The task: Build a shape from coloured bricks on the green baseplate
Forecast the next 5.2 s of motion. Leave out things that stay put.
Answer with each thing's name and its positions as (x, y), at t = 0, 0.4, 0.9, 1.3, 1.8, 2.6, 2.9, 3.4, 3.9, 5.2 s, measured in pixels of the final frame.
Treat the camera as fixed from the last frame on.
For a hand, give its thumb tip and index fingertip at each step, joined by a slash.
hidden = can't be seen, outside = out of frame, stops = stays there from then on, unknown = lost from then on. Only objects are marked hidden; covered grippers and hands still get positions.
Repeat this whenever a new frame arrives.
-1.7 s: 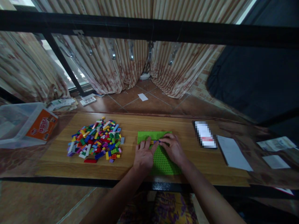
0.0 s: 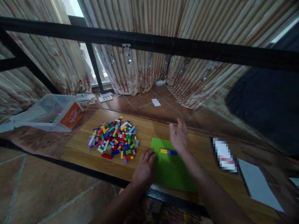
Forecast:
grey brick: (137, 143) (137, 143) (137, 143) (137, 143) (146, 147) (161, 154) stops
left hand: (152, 164)/(158, 155) (152, 164)/(158, 156) (152, 164)/(159, 156) (147, 162)/(154, 152) (140, 144)/(139, 142) (163, 157)/(160, 151) (165, 159)/(160, 151) (156, 153)/(158, 149) (161, 154)/(159, 148) (162, 155)/(159, 148)
right hand: (172, 124)/(178, 118) (155, 137)/(163, 127) (165, 125)/(174, 116) (162, 134)/(166, 126) (169, 157)/(167, 149) (177, 156)/(172, 150) (177, 156)/(172, 151) (175, 156)/(172, 150) (166, 160)/(164, 155) (172, 161)/(163, 154)

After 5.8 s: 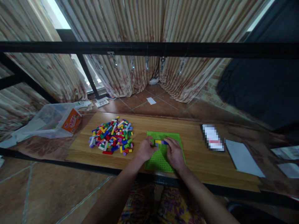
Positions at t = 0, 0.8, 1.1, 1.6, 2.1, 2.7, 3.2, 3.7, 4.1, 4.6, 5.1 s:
blue brick: hidden hidden hidden hidden hidden (134, 140) (139, 148) (131, 149) (148, 158) (156, 152) (156, 150)
lime green brick: hidden hidden hidden hidden (131, 142) (138, 139) (150, 150) (134, 145) stops
left hand: (156, 149)/(153, 139) (157, 148)/(154, 139) (148, 152)/(147, 144) (128, 142)/(129, 140) (126, 144)/(129, 139) (135, 142)/(137, 137) (139, 148)/(139, 146) (133, 151)/(131, 148) (149, 160)/(149, 157) (152, 156)/(154, 152) (154, 153)/(156, 151)
right hand: (169, 146)/(163, 139) (168, 148)/(160, 140) (167, 152)/(156, 143) (167, 151)/(156, 143) (166, 149)/(159, 142) (161, 147)/(159, 141) (147, 151)/(146, 146) (139, 153)/(136, 144) (149, 165)/(147, 155) (158, 156)/(156, 148) (160, 153)/(159, 151)

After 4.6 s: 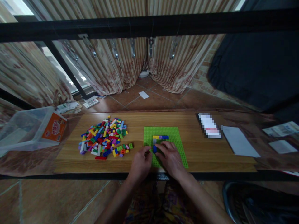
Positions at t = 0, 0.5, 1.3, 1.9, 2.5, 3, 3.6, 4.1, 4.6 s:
left hand: (151, 154)/(153, 149) (153, 151)/(154, 147) (153, 147)/(155, 148) (153, 148)/(155, 149) (159, 159)/(155, 145) (155, 157)/(155, 146) (157, 158)/(156, 146) (107, 163)/(104, 152) (86, 162)/(81, 153)
right hand: (158, 153)/(155, 145) (159, 150)/(158, 148) (159, 147)/(157, 149) (158, 145)/(156, 149) (171, 141)/(168, 143) (158, 150)/(152, 146) (160, 149)/(152, 146) (145, 143)/(151, 130) (146, 144)/(150, 132)

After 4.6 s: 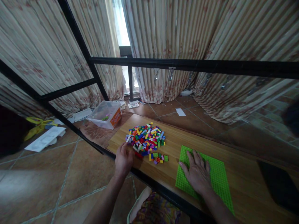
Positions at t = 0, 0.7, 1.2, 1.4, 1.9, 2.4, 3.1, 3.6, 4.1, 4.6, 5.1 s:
dark green brick: hidden hidden (135, 138) (161, 149) (212, 190) (220, 190) (199, 176) (202, 175) (200, 175) stops
left hand: (130, 151)/(129, 142) (137, 139)/(135, 133) (138, 136)/(135, 133) (160, 153)/(157, 147) (209, 196)/(214, 193) (192, 176)/(191, 171) (191, 171)/(188, 165) (193, 172)/(187, 164) (193, 173)/(187, 165) (191, 169)/(187, 165) (186, 167)/(188, 166)
right hand: (181, 162)/(188, 152) (198, 172)/(196, 165) (236, 192)/(231, 186) (217, 192)/(211, 183) (211, 203)/(206, 186) (218, 192)/(214, 184) (201, 180)/(198, 174) (202, 177)/(200, 173) (200, 177)/(198, 174) stops

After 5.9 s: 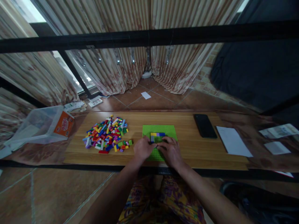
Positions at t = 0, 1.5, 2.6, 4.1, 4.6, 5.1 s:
small orange brick: (123, 147) (123, 147) (123, 149) (161, 146) stops
left hand: (155, 144)/(150, 143) (163, 164)/(159, 148) (140, 175)/(142, 165) (158, 148)/(161, 143) (159, 148)/(161, 143) (160, 147)/(161, 148)
right hand: (158, 147)/(157, 145) (147, 124)/(150, 119) (123, 150)/(120, 149) (163, 145)/(160, 145) stops

